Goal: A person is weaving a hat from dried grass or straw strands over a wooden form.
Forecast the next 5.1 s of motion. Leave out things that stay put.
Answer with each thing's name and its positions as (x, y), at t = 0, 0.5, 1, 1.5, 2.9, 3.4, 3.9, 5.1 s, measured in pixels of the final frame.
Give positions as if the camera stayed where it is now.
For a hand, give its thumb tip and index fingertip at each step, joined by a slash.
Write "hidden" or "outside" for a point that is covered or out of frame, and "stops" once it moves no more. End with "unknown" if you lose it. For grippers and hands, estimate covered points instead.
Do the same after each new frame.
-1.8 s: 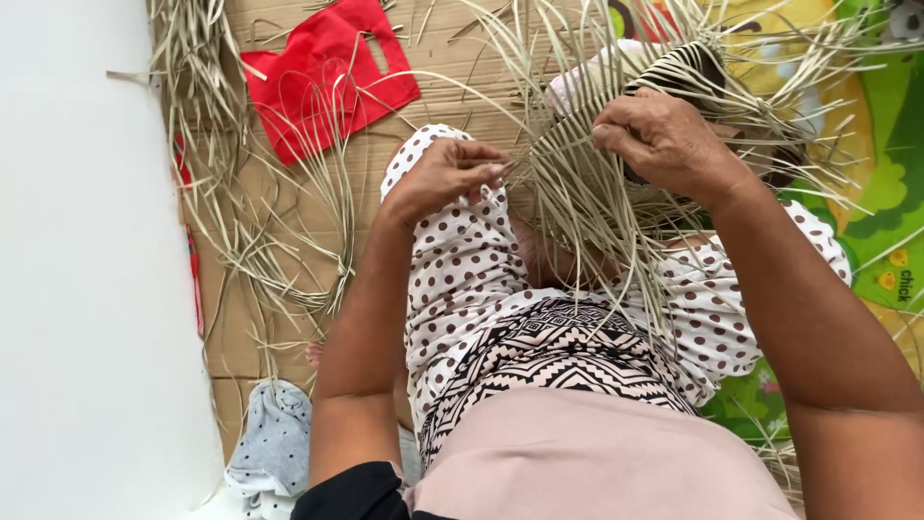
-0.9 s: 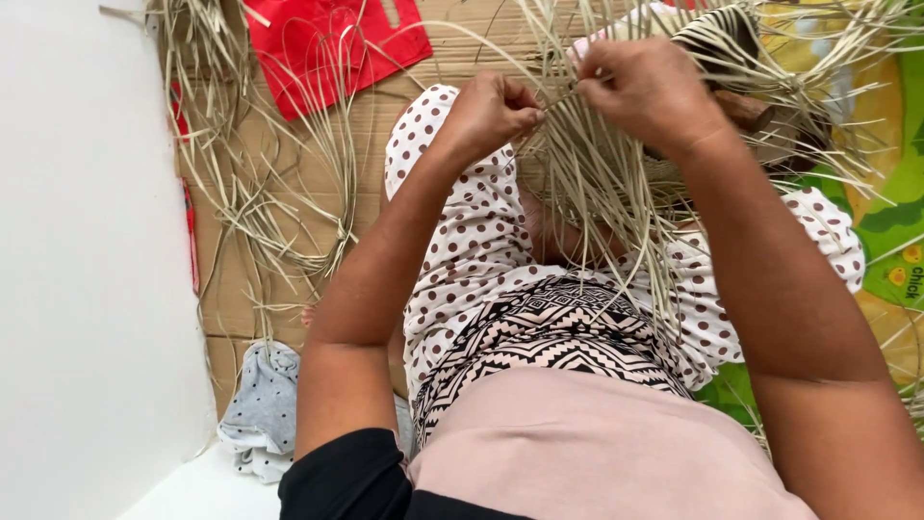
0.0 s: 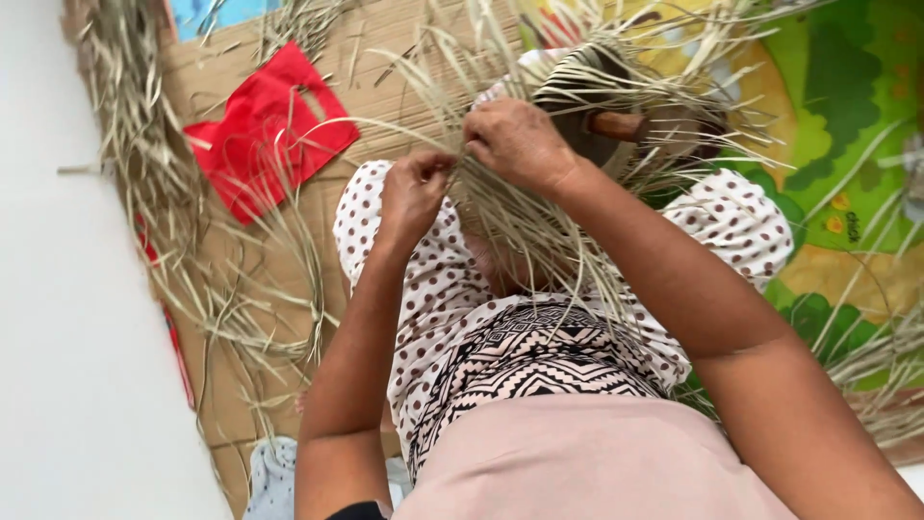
partly woven straw hat on wooden form: (556, 152) (569, 149) (545, 154) (541, 153) (535, 158) (525, 156) (524, 162) (539, 160)
single long straw strand: (426, 139) (441, 139) (526, 116) (514, 117) hidden hidden hidden hidden
left hand: (440, 178)/(454, 162) (458, 158)/(457, 154) (455, 173)/(456, 168) (462, 169)/(462, 164) (473, 173)/(476, 166) (465, 173)/(468, 166) (467, 167)/(470, 166) (470, 162)/(476, 169)
right hand: (473, 138)/(478, 142) (478, 137)/(483, 140) (674, 8)/(719, 4) (525, 139)/(549, 114) (482, 164)/(469, 165) (470, 182)/(467, 182) (441, 143)/(443, 139) (478, 171)/(476, 167)

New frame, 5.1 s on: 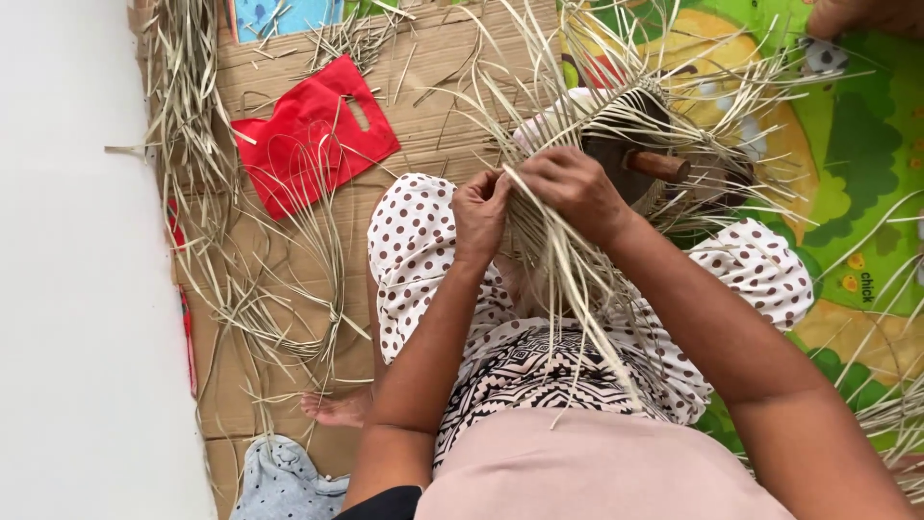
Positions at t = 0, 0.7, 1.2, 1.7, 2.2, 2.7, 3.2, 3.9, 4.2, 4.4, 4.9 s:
left hand: (514, 174)/(518, 181) (516, 169)/(517, 175) (516, 163)/(520, 161) (514, 170)/(516, 168) (532, 159)/(532, 172) (524, 157)/(528, 153) (533, 161)/(531, 158) (532, 153)/(530, 151) (525, 152)/(524, 156) (532, 150)/(527, 151) (533, 156)/(531, 172)
right hand: (520, 183)/(519, 179) (526, 198)/(523, 192) (508, 168)/(516, 158) (498, 128)/(501, 127) (533, 176)/(527, 172) (528, 157)/(542, 154) (515, 116)/(516, 113) (554, 168)/(540, 165) (544, 152)/(539, 139) (550, 166)/(541, 162) (526, 114)/(522, 108)

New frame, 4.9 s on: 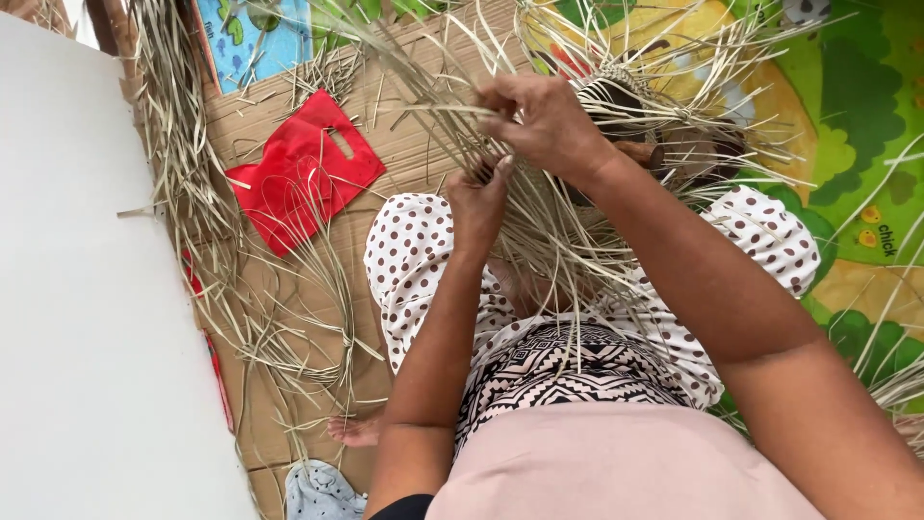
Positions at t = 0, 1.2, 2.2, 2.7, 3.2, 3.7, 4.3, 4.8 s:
left hand: (508, 165)/(508, 180) (513, 148)/(513, 146) (521, 154)/(516, 161) (517, 144)/(519, 145) (520, 135)/(517, 135) (523, 141)/(516, 155) (523, 133)/(515, 142) (525, 145)/(513, 146)
right hand: (490, 127)/(484, 123) (524, 154)/(518, 151) (527, 138)/(524, 139) (534, 135)/(543, 135) (543, 164)/(545, 157) (659, 318)/(654, 304) (835, 385)/(834, 390) (518, 189)/(504, 178)

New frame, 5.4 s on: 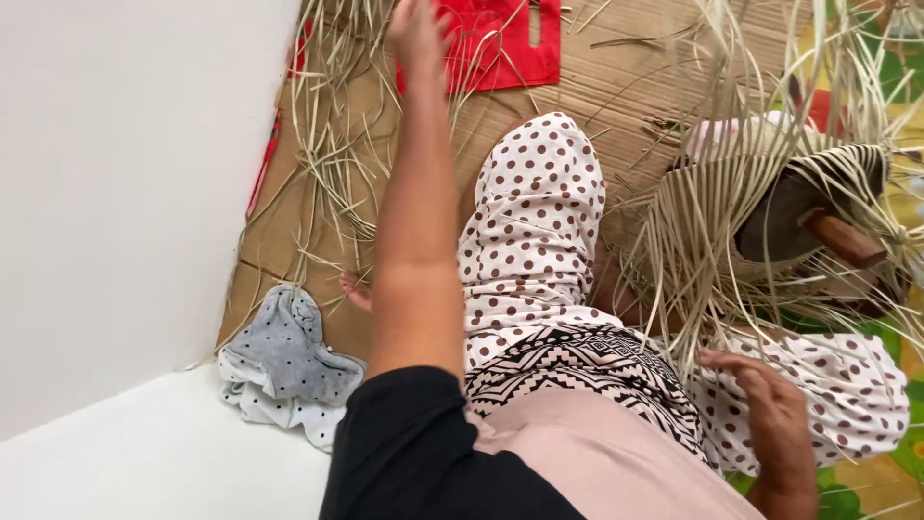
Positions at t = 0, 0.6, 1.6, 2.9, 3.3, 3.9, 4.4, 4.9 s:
single long straw strand: hidden hidden hidden (757, 205) (796, 208) (711, 193) (706, 183) (717, 192)
small knotted bundle of straw: (419, 199) (409, 198) (388, 207) (439, 213) stops
left hand: (551, 5)/(539, 18) (414, 197)/(410, 197) (387, 218)/(384, 220) (464, 25)/(473, 11) (682, 165)/(715, 159) (657, 135)/(692, 156) (687, 185)/(691, 188) (675, 199)/(677, 191)
right hand: (744, 370)/(715, 368) (796, 274)/(771, 263) (872, 98)/(877, 93) outside outside (750, 193)/(737, 190) (719, 188)/(717, 186) (759, 195)/(751, 188)

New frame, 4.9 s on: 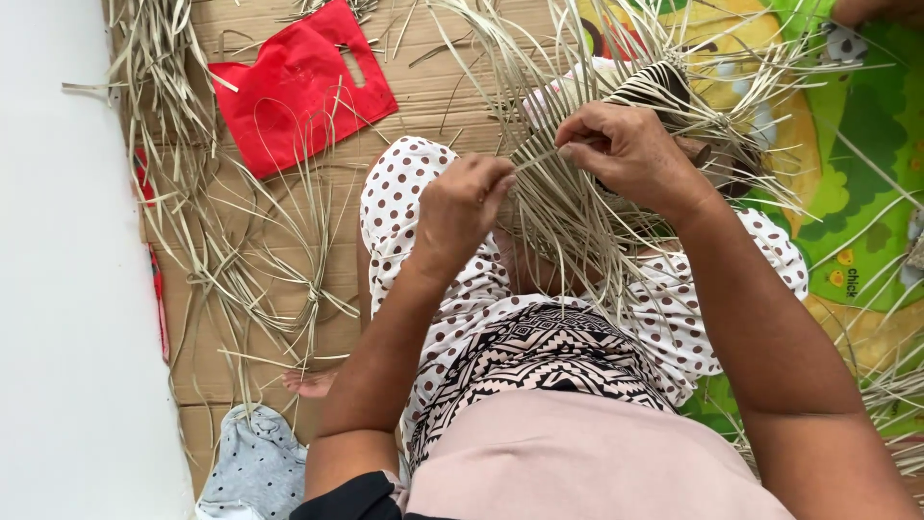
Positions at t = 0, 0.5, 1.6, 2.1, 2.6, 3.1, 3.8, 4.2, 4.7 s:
partly woven straw hat on wooden form: (603, 144) (603, 144) (603, 144) (603, 144) (603, 144) (603, 144) (603, 144) (603, 144) (579, 139)
single long straw strand: (541, 157) (545, 186) (581, 218) (591, 235) (586, 209) (550, 179) (509, 144) (505, 135) (503, 129)
left hand: (513, 178)/(511, 170) (446, 201)/(447, 212) (563, 227)/(572, 223) (542, 245)/(540, 255) (566, 228)/(567, 235) (465, 165)/(462, 136) (465, 203)/(471, 204) (492, 155)/(493, 149) (489, 149)/(496, 141)
right hand: (573, 146)/(565, 143) (619, 182)/(609, 190) (603, 228)/(590, 223) (642, 236)/(624, 245) (615, 185)/(594, 162) (834, 127)/(824, 123) (541, 119)/(544, 124) (532, 119)/(526, 119) (531, 120)/(526, 123)

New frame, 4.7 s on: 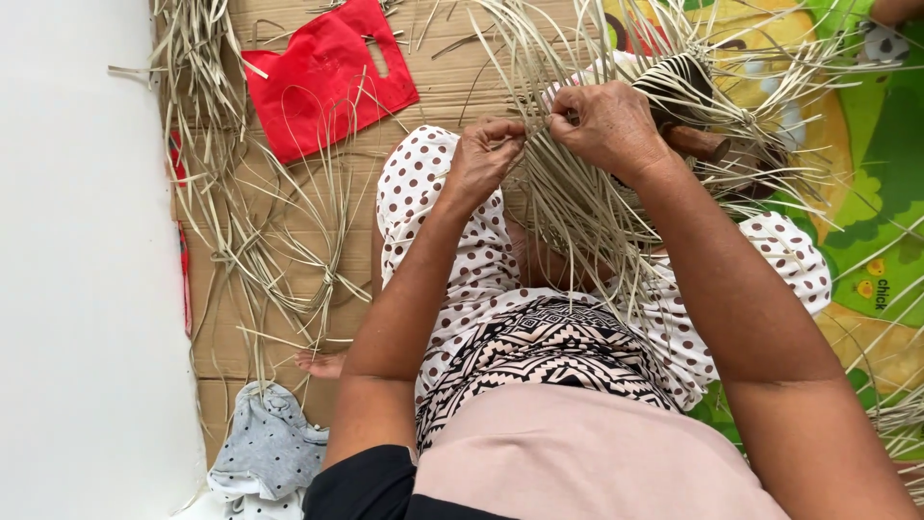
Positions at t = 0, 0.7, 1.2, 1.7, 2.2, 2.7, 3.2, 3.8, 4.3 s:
single long straw strand: (537, 124) (597, 93) (592, 101) (589, 104) (589, 103) hidden hidden hidden hidden
right hand: (566, 117)/(561, 119) (683, 52)/(706, 35) (582, 141)/(609, 124) (578, 143)/(608, 126) (579, 144)/(612, 122) (558, 142)/(549, 137) (524, 142)/(533, 141) (510, 107)/(516, 98) (537, 129)/(531, 129)

